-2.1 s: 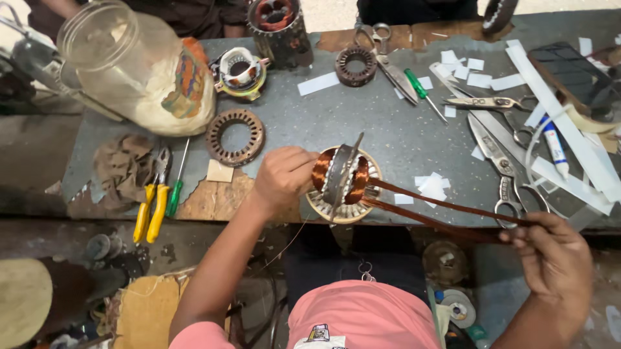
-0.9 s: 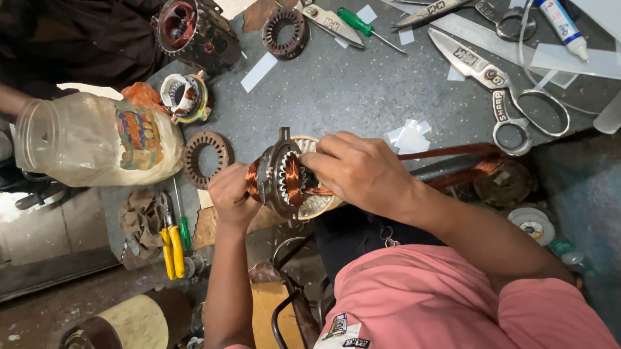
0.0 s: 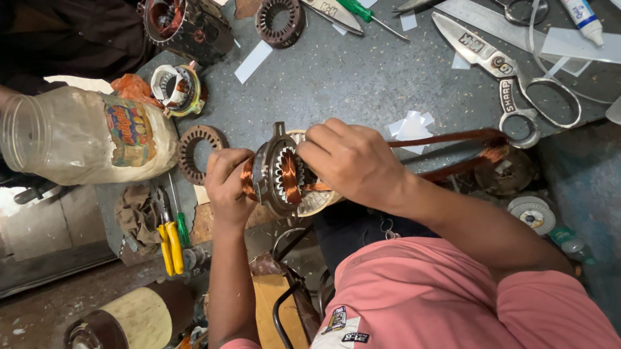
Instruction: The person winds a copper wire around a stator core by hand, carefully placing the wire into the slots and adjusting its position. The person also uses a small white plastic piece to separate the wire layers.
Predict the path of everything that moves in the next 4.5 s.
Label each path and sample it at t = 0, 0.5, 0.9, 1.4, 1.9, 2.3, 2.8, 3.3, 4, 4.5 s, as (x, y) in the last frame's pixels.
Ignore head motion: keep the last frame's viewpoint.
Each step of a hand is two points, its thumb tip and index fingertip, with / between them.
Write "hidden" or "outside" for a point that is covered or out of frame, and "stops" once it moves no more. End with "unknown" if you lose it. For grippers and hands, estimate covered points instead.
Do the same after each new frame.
stator core with copper windings: (277, 175) (276, 175) (276, 174) (279, 176) (291, 172) (287, 172) (281, 174) (281, 174) (291, 167) (300, 163)
copper wire coil loop: (454, 153) (448, 153) (448, 156) (408, 163) stops
small white plastic piece: hidden hidden hidden hidden (386, 168) (361, 152) (299, 144) (316, 158) (314, 144) hidden
left hand: (264, 169)/(255, 160) (263, 167)/(254, 157) (264, 164)/(256, 159) (270, 162)/(263, 152) (263, 167)/(264, 145) (301, 201)/(285, 167) (278, 160)/(278, 130) (290, 169)/(287, 156) (273, 159)/(272, 142) (282, 153)/(280, 139)
right hand: (309, 164)/(308, 153) (314, 172)/(306, 156) (318, 167)/(304, 153) (334, 196)/(315, 181) (381, 191)/(382, 170) (380, 161)/(387, 155) (313, 152)/(313, 116) (326, 160)/(323, 142) (319, 153)/(319, 148) (326, 152)/(318, 142)

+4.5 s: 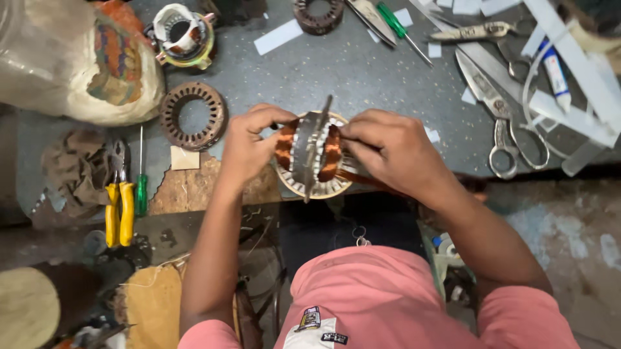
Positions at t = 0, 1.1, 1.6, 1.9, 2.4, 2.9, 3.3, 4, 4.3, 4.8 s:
stator core with copper windings: (310, 149) (358, 157) (318, 156) (332, 151) (322, 157) (321, 154) (311, 163) (345, 149) (344, 146) (327, 153)
copper wire coil loop: (374, 180) (435, 191) (453, 178) (456, 187) (393, 192) (374, 167) hidden hidden hidden hidden
left hand: (291, 134)/(294, 120) (295, 165)/(289, 166) (281, 166)/(288, 163) (285, 154)/(295, 148) (281, 164)/(292, 157) (314, 182)/(275, 100) (314, 203)/(259, 138) (314, 146)/(323, 118) (311, 161)/(318, 112) (298, 167)/(289, 136)
right hand: (351, 143)/(347, 131) (437, 139)/(411, 129) (489, 148)/(480, 156) (548, 188)/(513, 189) (409, 160)/(408, 138) (358, 169)/(353, 144) (358, 169)/(344, 146) (371, 158)/(360, 138) (375, 154)/(361, 138) (363, 159)/(356, 143)

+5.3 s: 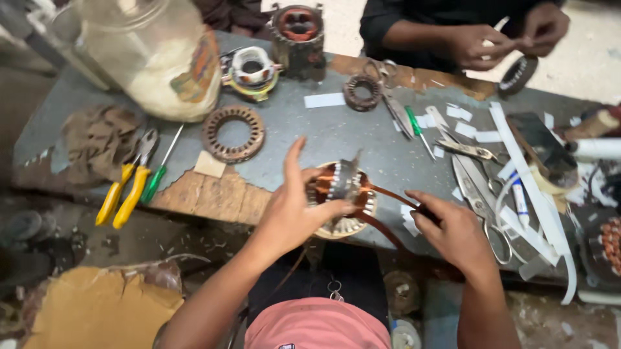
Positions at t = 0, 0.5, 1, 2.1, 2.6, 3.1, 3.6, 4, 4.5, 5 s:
copper wire coil loop: (393, 215) (397, 232) (390, 231) (420, 247) (415, 239) (411, 251) (418, 251) (373, 214) (370, 215) (366, 239)
left hand: (348, 208)/(298, 136) (335, 207)/(327, 131) (364, 239)/(341, 176) (407, 213)/(420, 214) (408, 213)/(415, 215) (411, 212)/(417, 217) (419, 221)/(424, 215) (440, 256)/(446, 254) (441, 260)/(450, 255) (363, 290)/(364, 285)
right hand: (415, 214)/(412, 188) (438, 241)/(434, 230) (422, 238)/(423, 226) (461, 220)/(455, 220) (428, 237)/(428, 230) (431, 256)/(432, 251) (431, 266)/(417, 267) (422, 262)/(410, 261) (452, 248)/(441, 240) (433, 253)/(433, 247)

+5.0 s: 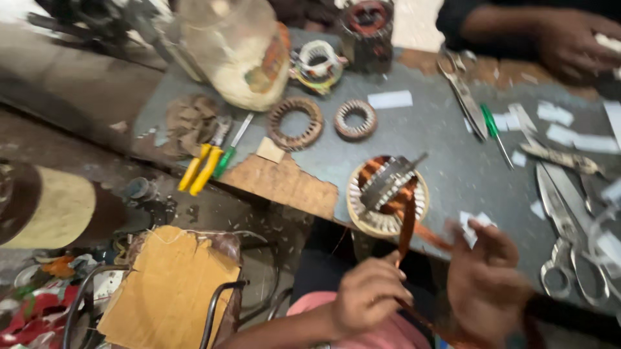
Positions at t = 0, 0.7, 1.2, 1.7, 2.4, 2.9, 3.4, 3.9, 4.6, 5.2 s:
copper wire coil loop: (415, 247) (459, 242) (474, 237) (471, 242) (467, 218) (456, 219) (462, 212) (455, 211) (455, 206) (459, 212)
left hand: (404, 299)/(405, 293) (382, 239)/(405, 210) (366, 178)/(378, 159) (364, 199)/(363, 194) (362, 193)/(363, 190) (347, 185)/(358, 184) (347, 190)/(352, 184) (335, 192)/(347, 185) (328, 189)/(342, 184) (327, 245)/(329, 235)
right hand: (487, 277)/(486, 269) (398, 251)/(405, 236) (411, 239)/(415, 227) (396, 238)/(402, 228) (387, 233)/(397, 219) (381, 233)/(386, 223) (385, 226)/(391, 225) (380, 226)/(390, 225) (382, 226)/(385, 215) (439, 276)/(461, 262)

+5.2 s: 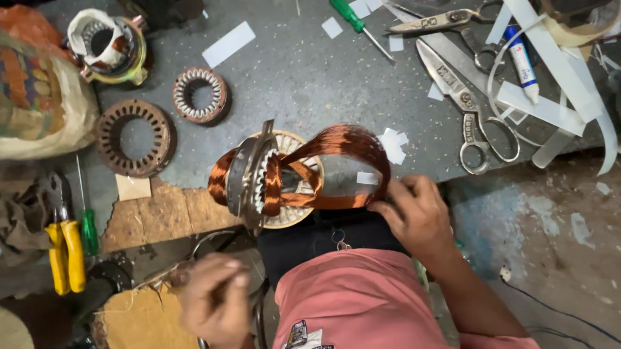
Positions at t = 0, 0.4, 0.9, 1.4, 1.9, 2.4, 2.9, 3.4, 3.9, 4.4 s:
stator core with copper windings: (248, 180) (248, 180) (248, 180) (248, 180) (251, 174) (252, 171) (250, 172) (252, 177) (261, 178) (262, 177)
copper wire coil loop: (340, 165) (340, 165) (340, 165) (340, 165) (339, 151) (337, 148) (337, 150) (332, 149) (316, 203) (332, 191)
small white plastic piece: hidden (346, 237) (323, 243) (293, 199) (281, 193) (279, 192) hidden hidden hidden hidden
left hand: (241, 266)/(232, 261) (331, 252)/(340, 236) (311, 251)/(313, 237) (189, 200)/(182, 187) (223, 191)/(228, 180) (222, 189)/(229, 173) (220, 190)/(229, 175) (230, 187)/(242, 172) (232, 186)/(247, 167) (231, 181)/(242, 155)
right hand: (376, 203)/(388, 178) (350, 248)/(354, 240) (330, 247)/(328, 233) (309, 211)/(308, 199) (292, 204)/(293, 186) (290, 203)/(291, 187) (284, 220)/(286, 195) (303, 214)/(301, 191) (307, 177)/(298, 148) (339, 175)/(327, 155)

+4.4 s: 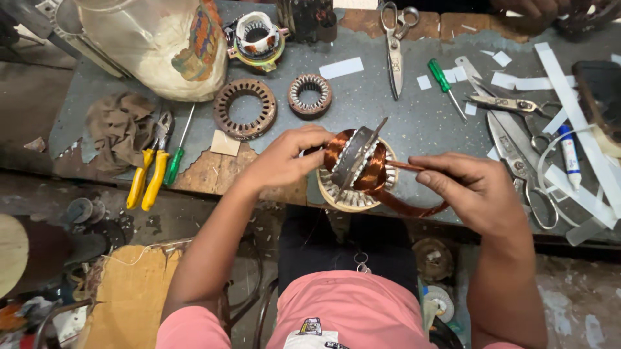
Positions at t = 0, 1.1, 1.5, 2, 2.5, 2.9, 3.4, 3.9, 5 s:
stator core with copper windings: (355, 160) (376, 137) (373, 135) (377, 145) (359, 146) (381, 149) (380, 153) (383, 158) (379, 159)
copper wire coil loop: (409, 189) (423, 158) (416, 162) (410, 174) (439, 162) (422, 182) (429, 191) (409, 193) (445, 206)
left hand: (321, 158)/(339, 140) (302, 157)/(315, 146) (300, 164)/(311, 150) (315, 166)/(319, 156) (312, 158)/(320, 153) (330, 156)/(342, 147) (335, 157)/(354, 149) (350, 159)/(363, 151) (346, 162)/(364, 156)
right hand: (422, 177)/(415, 160) (385, 191)/(377, 165) (380, 196)/(373, 166) (376, 205)/(368, 176) (441, 198)/(461, 157) (455, 190)/(444, 165) (465, 196)/(458, 180) (405, 179)/(413, 164) (443, 138)/(441, 134)

